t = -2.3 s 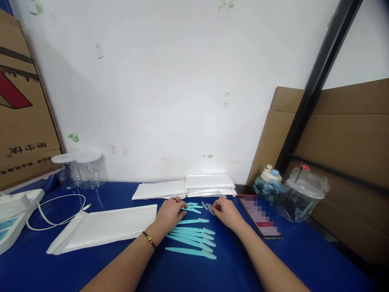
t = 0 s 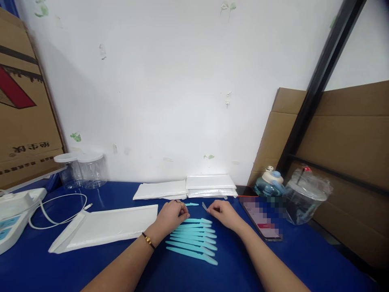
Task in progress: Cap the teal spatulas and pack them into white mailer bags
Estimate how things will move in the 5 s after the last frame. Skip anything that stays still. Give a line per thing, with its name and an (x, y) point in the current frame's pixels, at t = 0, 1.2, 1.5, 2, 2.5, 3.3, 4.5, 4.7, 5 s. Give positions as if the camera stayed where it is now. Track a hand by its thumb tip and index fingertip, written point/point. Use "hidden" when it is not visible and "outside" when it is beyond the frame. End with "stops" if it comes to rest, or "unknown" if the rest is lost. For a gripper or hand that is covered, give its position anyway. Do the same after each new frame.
white bubble mailer bag: (108, 226) (108, 226) (108, 226) (108, 226) (109, 229) (159, 203) (169, 224) (171, 223) (178, 225)
bunch of teal spatulas: (193, 237) (192, 236) (195, 240) (196, 249) (218, 247) (243, 234) (194, 227) (189, 240) hidden
left hand: (186, 213)/(186, 213) (191, 233)/(190, 210) (191, 252)/(192, 230) (192, 254)/(195, 244) (119, 251)/(137, 204) (152, 182)/(153, 178) (173, 207)/(182, 199) (178, 208)/(186, 202) (179, 208)/(185, 200)
right hand: (209, 209)/(209, 214) (201, 250)/(196, 209) (200, 257)/(195, 233) (206, 254)/(197, 241) (220, 255)/(223, 257) (225, 232)/(226, 232) (212, 214)/(209, 215) (205, 223)/(196, 218) (208, 224)/(191, 206)

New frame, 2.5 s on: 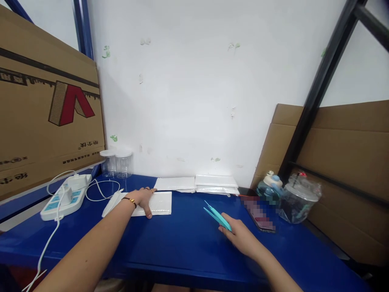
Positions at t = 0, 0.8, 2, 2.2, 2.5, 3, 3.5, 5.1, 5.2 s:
white bubble mailer bag: (141, 204) (178, 186) (186, 198) (187, 198) (192, 197) (200, 190) (194, 202) (216, 178) (214, 179)
bunch of teal spatulas: (219, 218) (236, 208) (203, 194) (201, 199) hidden hidden hidden hidden hidden
left hand: (148, 218)/(158, 191) (173, 171)/(173, 169) (188, 188)/(194, 184) (191, 189)/(197, 186) (192, 190)/(196, 185) (194, 183)/(203, 177) (198, 204)/(211, 199) (171, 184)/(169, 184) (172, 183)/(169, 183)
right hand: (220, 227)/(223, 229) (224, 209)/(225, 211) (215, 192)/(213, 193) (210, 196)/(204, 193) (212, 195)/(201, 185) (218, 193)/(213, 195) (213, 211)/(213, 207) (227, 169)/(228, 173) (227, 173)/(228, 175)

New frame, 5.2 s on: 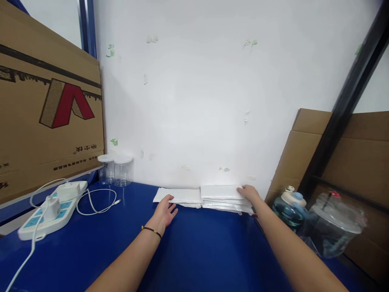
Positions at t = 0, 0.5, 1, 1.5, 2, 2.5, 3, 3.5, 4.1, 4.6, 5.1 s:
white bubble mailer bag: (178, 195) (178, 195) (171, 217) (183, 228) (188, 216) (197, 208) (177, 191) (160, 179) (137, 221) stops
bunch of teal spatulas: hidden hidden hidden hidden hidden (220, 237) (209, 230) (205, 235) (205, 238) (213, 242) (213, 242)
left hand: (174, 197)/(172, 197) (172, 195)/(171, 196) (154, 218)/(156, 213) (171, 215)/(173, 219) (179, 195)/(177, 187) (191, 188)/(186, 176) (175, 174)/(173, 162) (166, 167)/(162, 150) (163, 247)/(175, 211) (194, 220)/(194, 220) (201, 216)/(200, 218)
right hand: (238, 187)/(240, 189) (236, 196)/(235, 191) (201, 231)/(197, 205) (217, 242)/(205, 244) (228, 243)/(210, 229) (211, 249)/(209, 223) (217, 241)/(213, 236) (215, 247)/(212, 237) (215, 247)/(210, 234) (227, 233)/(225, 234) (220, 221)/(219, 223)

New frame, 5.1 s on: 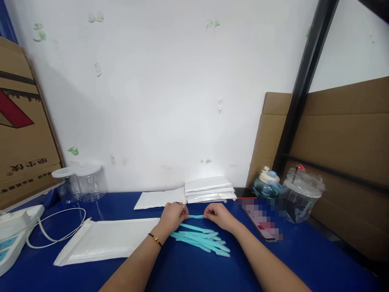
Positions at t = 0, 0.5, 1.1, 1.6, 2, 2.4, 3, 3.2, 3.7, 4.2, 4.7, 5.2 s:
left hand: (186, 216)/(186, 217) (187, 224)/(187, 223) (183, 217)/(185, 215) (193, 231)/(191, 230) (185, 217)/(185, 220) (187, 220)/(187, 217) (189, 221)/(188, 224) (186, 219)/(185, 222) (187, 224)/(186, 221) (188, 226)/(187, 227) (193, 230)/(191, 225) (195, 237)/(192, 237)
right hand: (206, 216)/(205, 218) (211, 222)/(211, 223) (212, 216)/(210, 213) (210, 226)/(212, 225) (211, 214)/(214, 217) (212, 222)/(213, 222) (208, 223)/(210, 224) (210, 223)/(212, 224) (207, 229)/(207, 228) (210, 224)/(211, 224) (219, 230)/(220, 230) (223, 238)/(222, 238)

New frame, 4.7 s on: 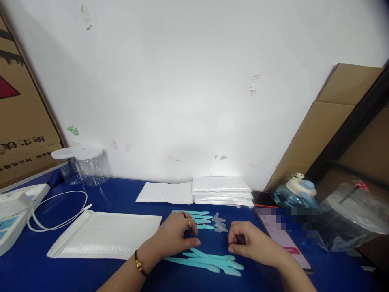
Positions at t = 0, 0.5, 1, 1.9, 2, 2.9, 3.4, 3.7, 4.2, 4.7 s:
left hand: (199, 243)/(197, 236) (201, 252)/(197, 251) (189, 227)/(185, 223) (193, 236)/(194, 228) (198, 253)/(198, 241) (194, 273)/(194, 256) (195, 259)/(193, 256) (190, 248)/(188, 246) (191, 254)/(191, 252) (196, 261)/(195, 259)
right hand: (231, 249)/(232, 249) (235, 260)/(234, 259) (232, 241)/(231, 241) (230, 247)/(231, 244) (232, 270)/(231, 258) (226, 257)/(226, 255) (224, 267)/(223, 266) (240, 244)/(241, 246) (233, 247)/(231, 246) (217, 265)/(218, 265)

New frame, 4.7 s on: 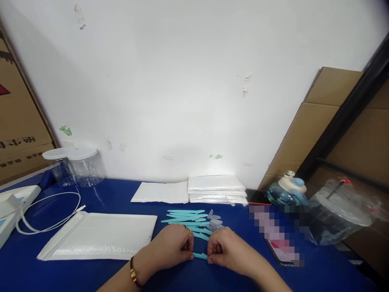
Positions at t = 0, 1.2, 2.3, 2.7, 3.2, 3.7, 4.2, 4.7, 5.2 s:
left hand: (191, 259)/(189, 256) (186, 240)/(184, 240) (186, 242)/(184, 242) (186, 242)/(185, 242) (191, 241)/(190, 235) (186, 234)/(185, 234) (188, 240)/(186, 239) (181, 223)/(182, 222) (183, 217)/(181, 223)
right hand: (211, 262)/(212, 262) (224, 245)/(223, 251) (219, 247)/(216, 247) (220, 246)/(216, 248) (219, 235)/(217, 240) (222, 236)/(221, 238) (217, 242)/(218, 245) (233, 231)/(231, 228) (227, 231)/(224, 233)

